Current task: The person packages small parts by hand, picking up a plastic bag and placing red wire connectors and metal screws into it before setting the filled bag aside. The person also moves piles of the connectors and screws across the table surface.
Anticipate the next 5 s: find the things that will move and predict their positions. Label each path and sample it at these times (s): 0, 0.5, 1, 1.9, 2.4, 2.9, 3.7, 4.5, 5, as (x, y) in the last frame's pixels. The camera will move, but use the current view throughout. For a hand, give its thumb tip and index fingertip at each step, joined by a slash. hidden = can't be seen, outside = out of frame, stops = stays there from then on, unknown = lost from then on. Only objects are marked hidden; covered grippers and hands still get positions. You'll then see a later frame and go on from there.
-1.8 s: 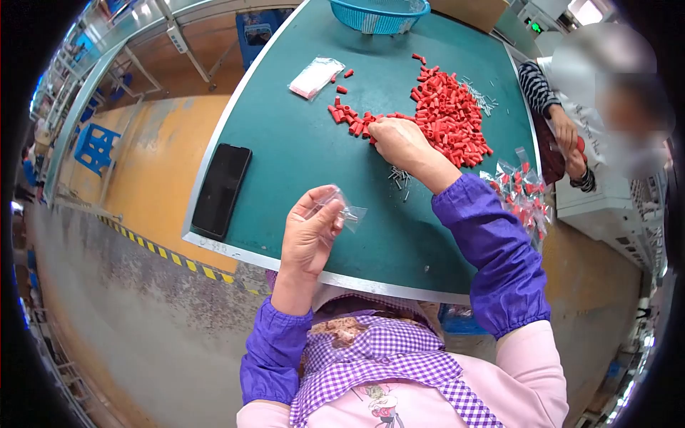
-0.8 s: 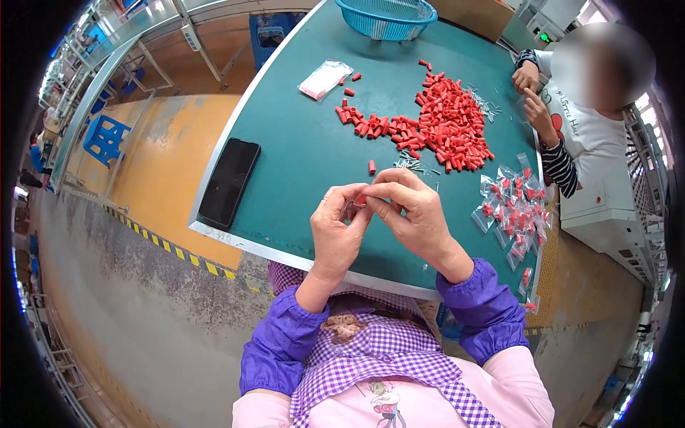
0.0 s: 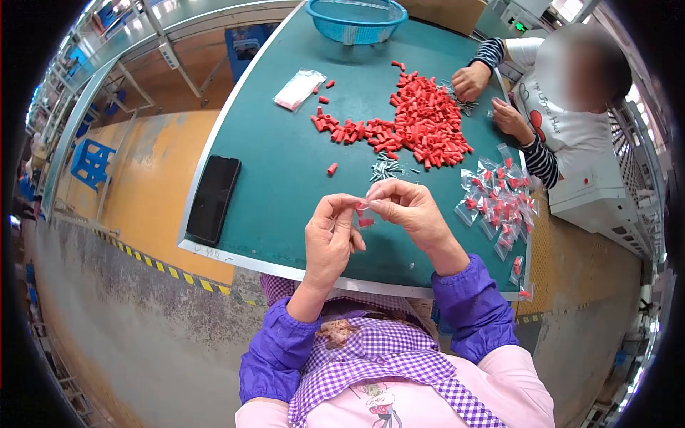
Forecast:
small clear zip bag: (365, 215) (367, 221) (377, 215) (430, 215) (468, 207) stops
small clear zip bag: hidden hidden hidden (380, 238) (384, 251) (372, 240) (359, 234) (350, 238) (353, 233)
pinch of red wire connectors: (365, 221) (369, 220) (374, 219) (433, 219) (470, 204) stops
left hand: (350, 209)/(357, 204) (389, 224)/(390, 219) (392, 218)/(392, 222) (376, 211)/(387, 201) (376, 219)/(380, 202) (362, 226)/(366, 220) (351, 218)/(353, 216) (348, 221)/(349, 220) (348, 218)/(346, 214)
right hand: (374, 203)/(370, 199) (400, 218)/(401, 219) (415, 211)/(412, 218) (459, 210)/(461, 205) (382, 238)/(378, 227) (384, 231)/(377, 225) (382, 178)/(386, 177) (376, 188)/(377, 185) (371, 206)/(373, 203)

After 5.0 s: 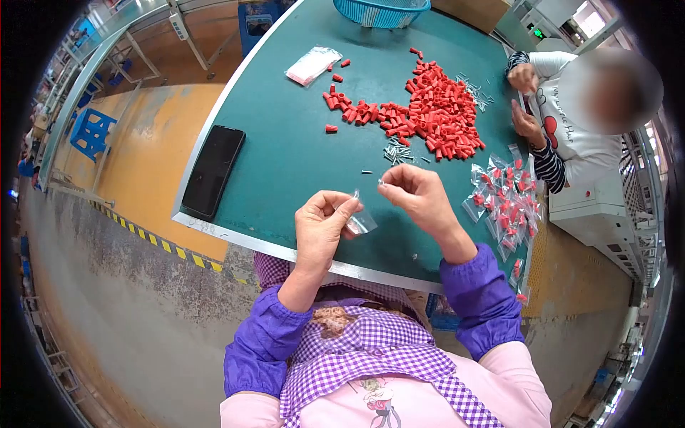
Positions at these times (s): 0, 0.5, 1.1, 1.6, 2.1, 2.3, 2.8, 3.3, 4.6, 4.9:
small clear zip bag: (360, 217) (358, 211) (361, 209) (346, 201) (332, 197) (338, 199) (341, 198) (319, 192) (316, 194) (331, 191)
pinch of red wire connectors: hidden hidden hidden hidden hidden hidden hidden (334, 131) (317, 186) (326, 189)
small pile of red wire connectors: (351, 108) (351, 108) (351, 108) (351, 108) (342, 103) (357, 124) (382, 124) stops
pinch of metal screws: (381, 183) (388, 201) (363, 201) hidden hidden hidden hidden hidden hidden hidden
left hand: (356, 200)/(354, 197) (372, 209)/(361, 210) (368, 202)/(365, 190) (361, 196)/(354, 196) (344, 190)/(338, 190) (351, 193)/(345, 193) (355, 193)/(349, 193) (334, 184)/(328, 185) (332, 183)/(327, 180) (337, 183)/(334, 182)
right hand: (381, 190)/(383, 187) (389, 205)/(388, 201) (371, 206)/(372, 192) (365, 136)/(365, 126) (328, 103)/(329, 96) (340, 119)/(342, 112) (350, 131)/(350, 125) (335, 134)/(338, 129) (331, 184)/(328, 175) (334, 186)/(334, 177)

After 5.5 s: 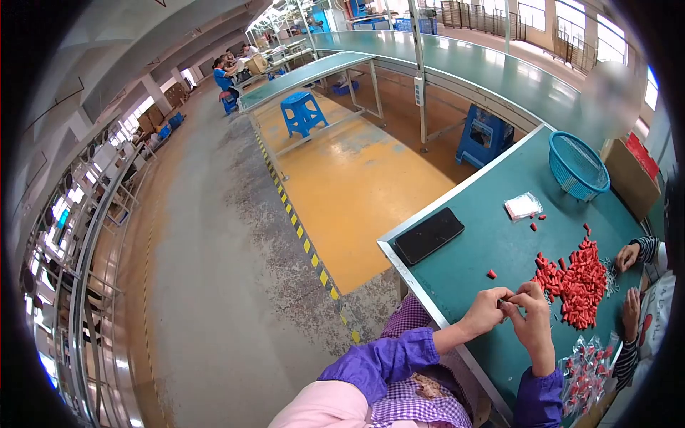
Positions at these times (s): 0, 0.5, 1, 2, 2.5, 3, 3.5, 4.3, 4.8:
small clear zip bag: (504, 305) (520, 307) (531, 325) (583, 387) hidden hidden hidden hidden hidden
pack of clear zip bags: (522, 207) (522, 207) (522, 207) (522, 207) (522, 207) (528, 207) (527, 213) (528, 270) (526, 311)
red wire connector: (491, 274) (491, 274) (491, 274) (491, 274) (521, 296) hidden hidden hidden hidden
pinch of red wire connectors: hidden hidden (529, 329) (582, 390) hidden hidden hidden hidden hidden
left hand: (511, 307)/(514, 303) (523, 307)/(523, 301) (527, 317)/(526, 315) (526, 334)/(526, 331) (522, 300)/(531, 286) (520, 221)/(518, 189) (523, 227)/(516, 204) (519, 285)/(522, 262) (514, 327)/(529, 293)
right hand: (511, 305)/(515, 300) (531, 313)/(530, 305) (543, 320)/(541, 320) (589, 372)/(592, 372) (534, 333)/(539, 324) (520, 335)/(525, 328) (522, 333)/(527, 326) (525, 329)/(528, 323) (537, 321)/(538, 315)

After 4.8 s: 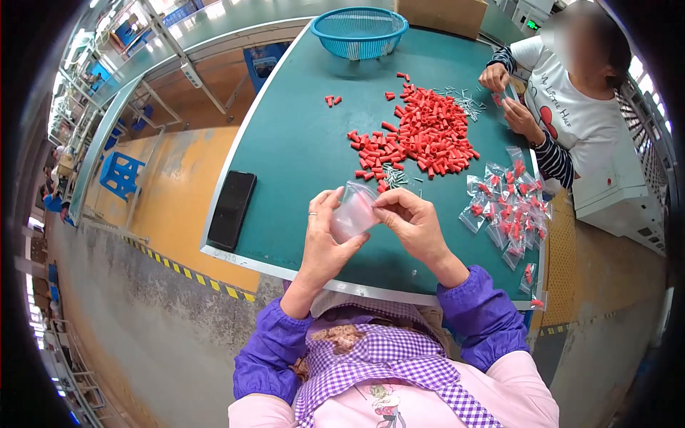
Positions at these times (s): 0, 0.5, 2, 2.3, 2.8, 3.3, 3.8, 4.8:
pack of clear zip bags: (354, 212) (366, 229) (393, 225) (392, 226) (387, 217) (380, 214) (376, 212) (370, 206)
left hand: (360, 233)/(342, 191) (343, 209)/(382, 218) (385, 237)/(392, 226) (387, 232)/(395, 224) (375, 222)/(390, 214) (383, 227)/(385, 212) (377, 221)/(382, 207) (366, 214)/(369, 206)
right hand: (377, 212)/(376, 204) (398, 215)/(393, 206) (408, 235)/(399, 219) (404, 236)/(396, 225) (422, 204)/(418, 195) (414, 205)/(408, 195) (415, 196)/(407, 191) (419, 187)/(419, 179)

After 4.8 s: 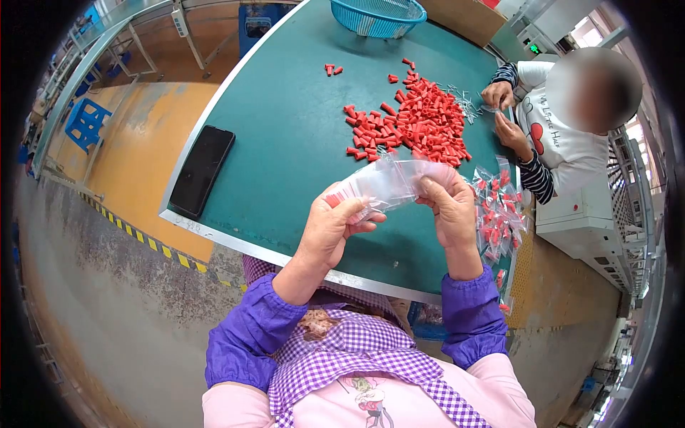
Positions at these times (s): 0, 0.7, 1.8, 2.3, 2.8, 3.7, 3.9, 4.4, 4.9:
pack of clear zip bags: (367, 188) (324, 125) (341, 96) stops
thin stack of clear zip bags: (426, 177) (416, 171) (369, 231) (361, 229) (352, 223) (341, 221) (343, 226) stops
left hand: (366, 197)/(368, 189) (320, 133)/(305, 118) (360, 203)/(397, 216) (374, 213)/(385, 205) (357, 204)/(366, 191) (344, 199)/(355, 182) (339, 198)/(351, 188) (334, 194)/(346, 179) (328, 192)/(345, 186)
right hand: (425, 178)/(425, 169) (418, 171)/(418, 160) (380, 225)/(372, 218) (383, 227)/(373, 196) (476, 313)/(464, 266) (361, 213)/(361, 217) (364, 208)/(360, 213) (355, 213)/(358, 212) (357, 203)/(358, 207)

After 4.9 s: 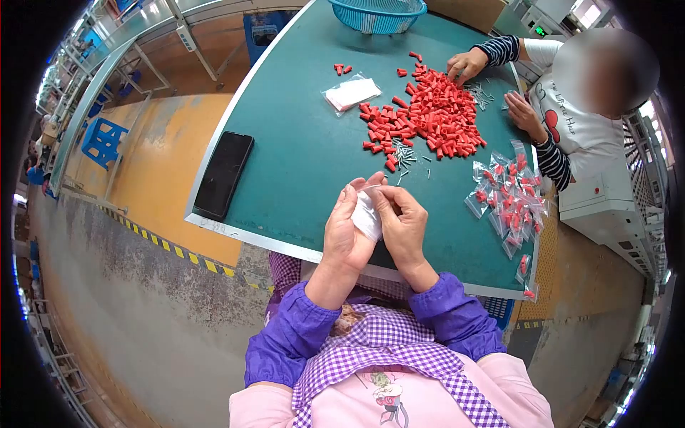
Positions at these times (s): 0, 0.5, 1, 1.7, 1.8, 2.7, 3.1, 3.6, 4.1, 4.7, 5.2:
thin stack of clear zip bags: (365, 216) (360, 243) (362, 245) hidden hidden hidden hidden hidden hidden hidden hidden
small clear zip bag: hidden (375, 222) (384, 229) (387, 230) (388, 227) (386, 214) (386, 209) (372, 210) (361, 207) (342, 208) (338, 211)
pinch of metal screws: hidden hidden hidden hidden (404, 158) (411, 198) (401, 196) hidden hidden hidden hidden
left hand: (347, 185)/(363, 178) (363, 204)/(368, 203) (374, 209)/(376, 209) (381, 209)/(384, 208) (383, 209)/(385, 209) (392, 210)/(382, 212) (396, 210)/(390, 199) (385, 212)/(378, 200) (373, 208)/(366, 200) (356, 204)/(349, 199) (351, 207)/(343, 200)
right hand: (375, 193)/(376, 197) (381, 212)/(377, 215) (419, 176)/(420, 174) (412, 161)/(411, 160) (412, 160)/(413, 161) (413, 203)/(411, 200) (404, 203)/(406, 197) (402, 175)/(402, 162) (389, 168)/(384, 157) (381, 198)/(375, 186) (380, 179)/(377, 174)

